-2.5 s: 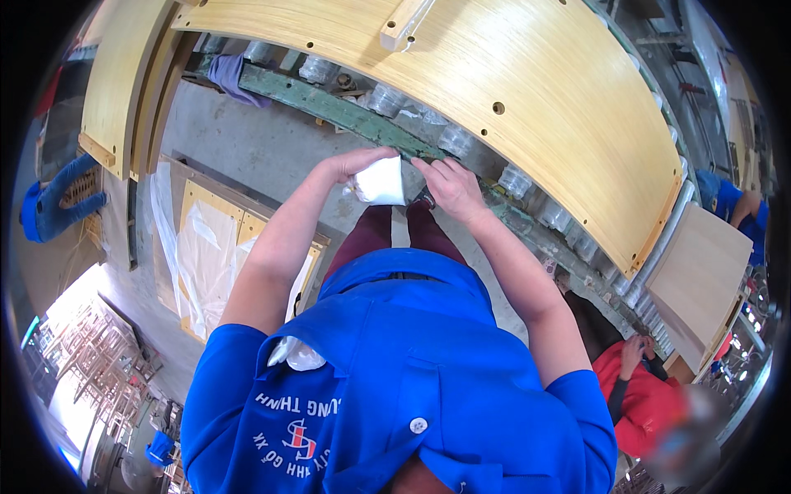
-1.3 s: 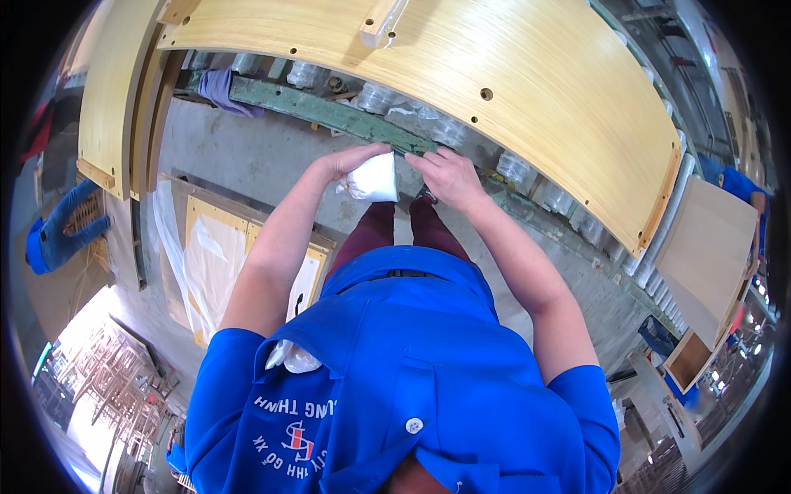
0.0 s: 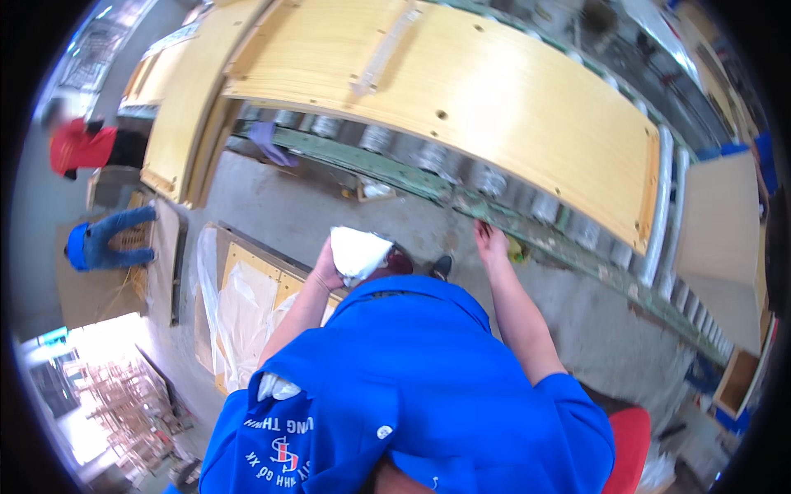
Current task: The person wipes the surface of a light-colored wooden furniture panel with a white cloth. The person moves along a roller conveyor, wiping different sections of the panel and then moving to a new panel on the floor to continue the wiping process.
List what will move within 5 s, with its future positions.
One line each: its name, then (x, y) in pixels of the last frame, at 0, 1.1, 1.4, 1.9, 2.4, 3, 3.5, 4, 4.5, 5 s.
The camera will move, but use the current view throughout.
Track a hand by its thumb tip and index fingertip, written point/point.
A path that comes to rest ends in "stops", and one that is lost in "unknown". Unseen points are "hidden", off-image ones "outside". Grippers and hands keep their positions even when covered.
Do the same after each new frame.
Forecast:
white plastic glue bag: (357, 253) (339, 142) (321, 97) (270, 53) (246, 41) (230, 64) (226, 70) (237, 48) (253, 27) (256, 25)
left hand: (337, 227)/(370, 232) (251, 128)/(259, 124) (249, 115)/(251, 111) (283, 91)/(281, 80) (291, 87)/(289, 77) (293, 88)/(290, 75) (296, 89)/(298, 75) stops
right hand: (487, 219)/(482, 216) (357, 124)/(333, 125) (334, 75)/(311, 80) (286, 22)/(263, 38) (242, 24)/(247, 33) (224, 67)/(231, 60) (224, 73)/(227, 63) (235, 49)/(236, 41) (249, 28)/(252, 20) (251, 26)/(256, 19)

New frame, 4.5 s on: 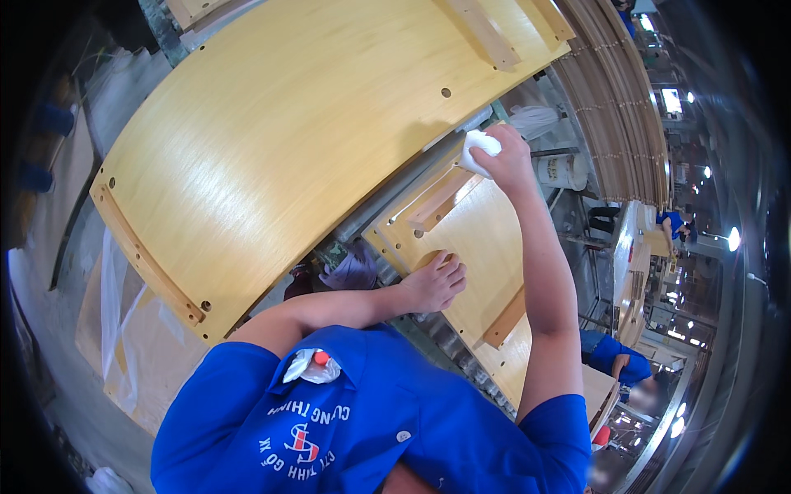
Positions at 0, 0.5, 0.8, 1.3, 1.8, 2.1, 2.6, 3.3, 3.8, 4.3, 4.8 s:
white plastic glue bag: (480, 153) (481, 152) (493, 139) (523, 120) (518, 116) (526, 120) (463, 178) (499, 141) (523, 120) (526, 185) (502, 272)
right hand: (478, 150)/(486, 137) (478, 147)/(485, 137) (492, 134)/(498, 125) (522, 115)/(530, 111) (519, 111)/(527, 107) (523, 113)/(533, 110) (461, 177)/(467, 157) (497, 136)/(503, 124) (523, 115)/(525, 103) (542, 190)/(532, 176) (528, 273)/(513, 248)

